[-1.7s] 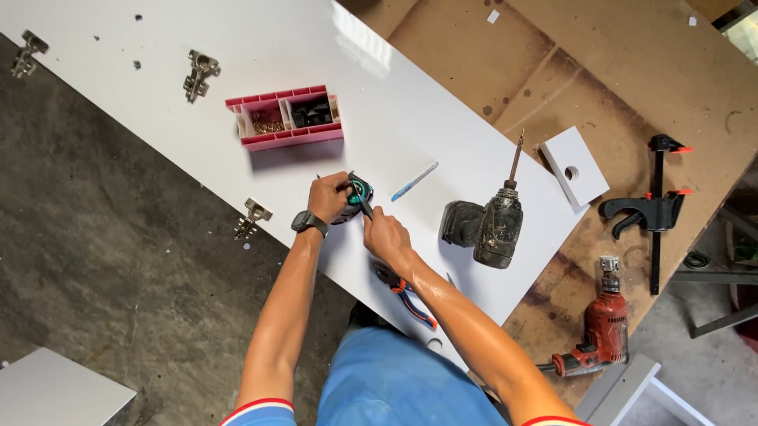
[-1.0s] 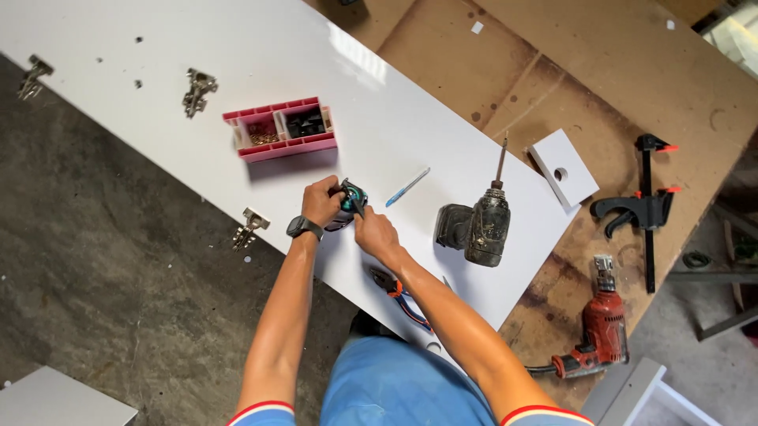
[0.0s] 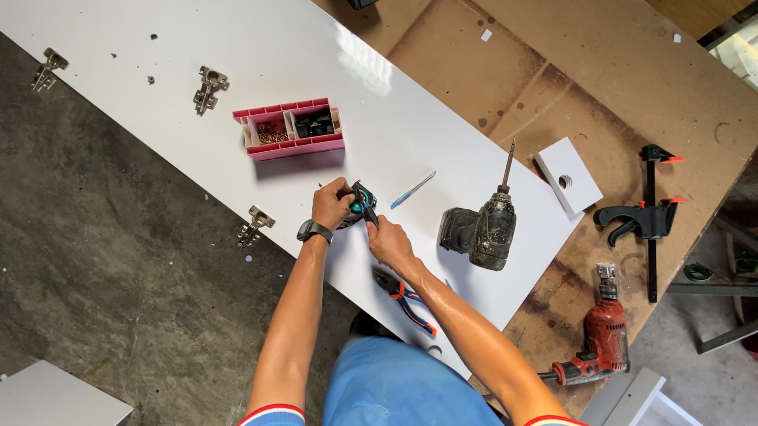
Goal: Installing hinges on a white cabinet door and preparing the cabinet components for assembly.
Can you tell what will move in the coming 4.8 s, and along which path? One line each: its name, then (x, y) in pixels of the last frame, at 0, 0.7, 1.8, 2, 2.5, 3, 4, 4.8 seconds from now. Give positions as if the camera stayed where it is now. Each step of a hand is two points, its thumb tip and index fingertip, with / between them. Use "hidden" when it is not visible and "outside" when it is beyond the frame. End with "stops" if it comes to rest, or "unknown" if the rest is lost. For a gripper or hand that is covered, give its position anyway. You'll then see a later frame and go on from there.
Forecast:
blue and black utility knife: (372, 218) (372, 216) (369, 217) (370, 217) (370, 215) (373, 224) (370, 229) (418, 248)
small black plastic piece: (346, 194) (348, 193) (349, 194) (348, 195) (346, 194) (352, 198) (347, 206) (350, 241)
left hand: (351, 195)/(350, 195) (351, 197)/(344, 196) (349, 198)/(345, 196) (350, 199)/(346, 198) (351, 197)/(344, 197) (353, 200)/(350, 199) (349, 215)/(354, 210) (349, 244)/(347, 234)
right hand: (367, 223)/(375, 234) (368, 221)/(377, 230) (366, 222)/(375, 232) (366, 224)/(376, 232) (364, 219)/(374, 229) (369, 234)/(378, 236) (368, 232)/(378, 235) (419, 266)/(428, 241)

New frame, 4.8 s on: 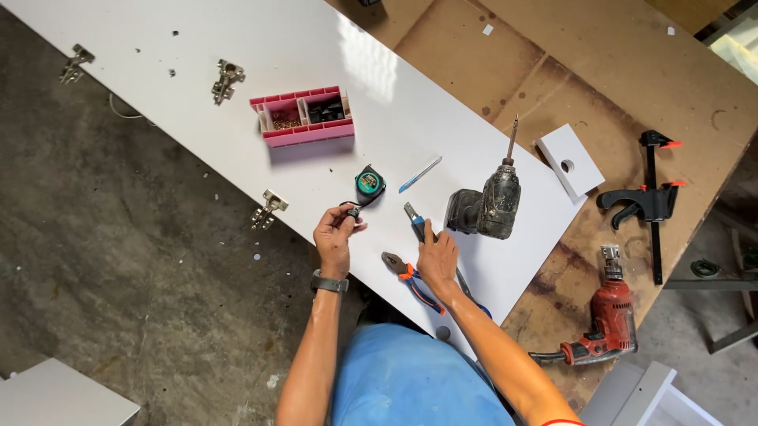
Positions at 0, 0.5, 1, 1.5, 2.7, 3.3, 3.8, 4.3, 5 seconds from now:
blue and black utility knife: (419, 226) (429, 263) stops
orange and blue pliers: (410, 277) (417, 280) (408, 321) (424, 375) (392, 416) outside outside outside outside
small black plastic piece: (353, 213) (356, 275) (381, 316) (371, 354) (340, 406) outside outside outside outside
left hand: (352, 216)/(351, 207) (353, 279)/(355, 271) (378, 315)/(378, 314) (368, 358)/(364, 354) (338, 411)/(335, 405) outside outside outside outside
right hand: (420, 246)/(429, 222) (417, 300)/(429, 277) (407, 348)/(403, 336) (447, 413)/(413, 378) outside/(395, 423) outside outside outside outside

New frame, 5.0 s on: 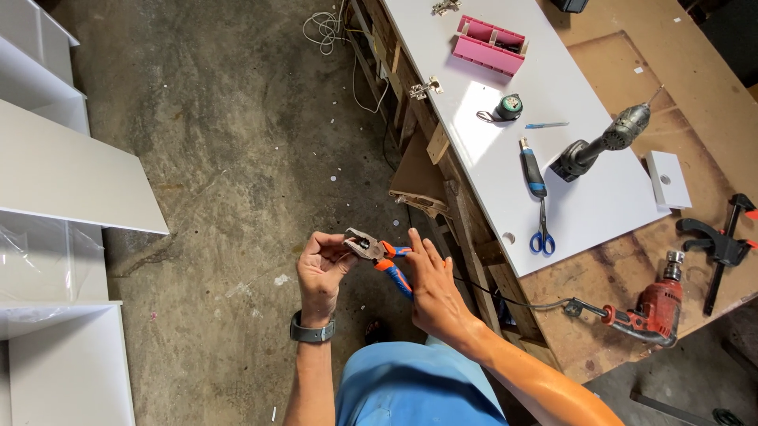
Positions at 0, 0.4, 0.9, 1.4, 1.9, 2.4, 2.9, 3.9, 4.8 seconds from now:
orange and blue pliers: (385, 256) (387, 258) (390, 256) (412, 246) (541, 267) (587, 250) (594, 240) stops
small black plastic piece: (359, 243) (361, 244) (363, 241) (358, 248) (381, 252) (463, 251) (471, 222) hidden hidden
left hand: (352, 252)/(345, 244) (355, 252)/(343, 238) (355, 248)/(340, 236) (348, 247)/(338, 235) (378, 253)/(380, 242) (464, 250)/(465, 245) (471, 226)/(469, 219) (475, 226)/(474, 224) (469, 229)/(471, 229)
right hand: (419, 294)/(404, 258) (420, 289)/(408, 235) (423, 282)/(407, 242) (416, 308)/(408, 263) (511, 287)/(537, 283) (543, 255)/(581, 261) (544, 259)/(586, 257) stops

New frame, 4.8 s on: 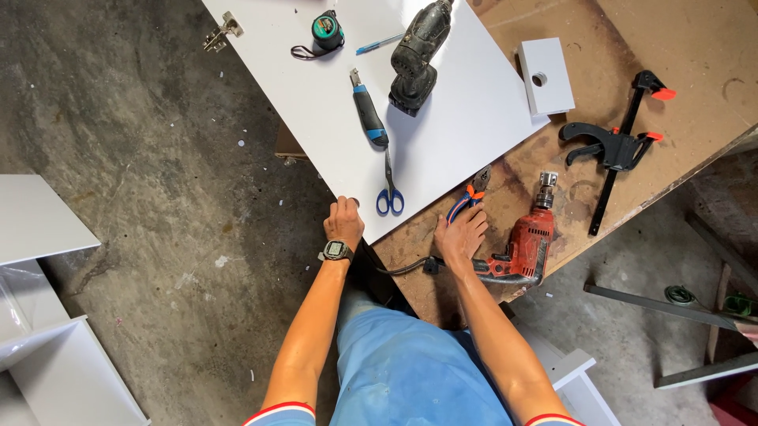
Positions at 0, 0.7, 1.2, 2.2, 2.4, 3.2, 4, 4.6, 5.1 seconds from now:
left hand: (350, 208)/(352, 206) (354, 204)/(346, 211) (351, 203)/(342, 200) (344, 213)/(337, 184) (354, 209)/(326, 190) (358, 216)/(353, 223) (356, 215)/(339, 195) (358, 216)/(349, 201) (340, 214)/(339, 193)
right hand: (439, 215)/(484, 203) (439, 217)/(484, 205) (439, 217)/(483, 204) (399, 214)/(435, 188) (367, 207)/(357, 181) (355, 212)/(352, 181) (362, 215)/(363, 179) (366, 210)/(365, 176) (383, 213)/(370, 184)

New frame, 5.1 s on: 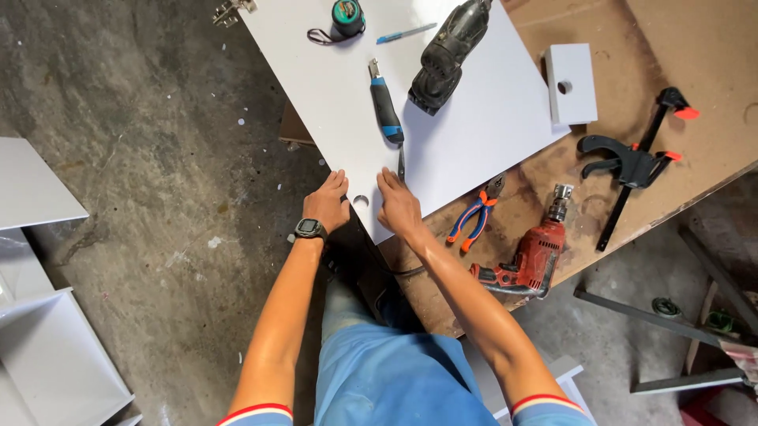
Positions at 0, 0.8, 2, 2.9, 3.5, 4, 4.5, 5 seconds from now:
worn black cordless drill: (450, 53) (450, 53) (448, 52) (439, 34) (443, 43) (480, 222) (450, 315) (463, 328)
metal cabinet hinge: hidden hidden outside outside outside (331, 192) (343, 196) (349, 225)
left hand: (347, 201)/(347, 178) (362, 205)/(352, 186) outside outside outside (333, 189)/(332, 195) (347, 190)/(332, 191) (343, 203)/(347, 198)
right hand: (391, 204)/(381, 173) (366, 236)/(366, 201) (406, 101)/(448, 80) (430, 63)/(468, 51) (432, 60)/(436, 59) (457, 224)/(481, 187) (431, 316)/(478, 262) (446, 326)/(487, 279)

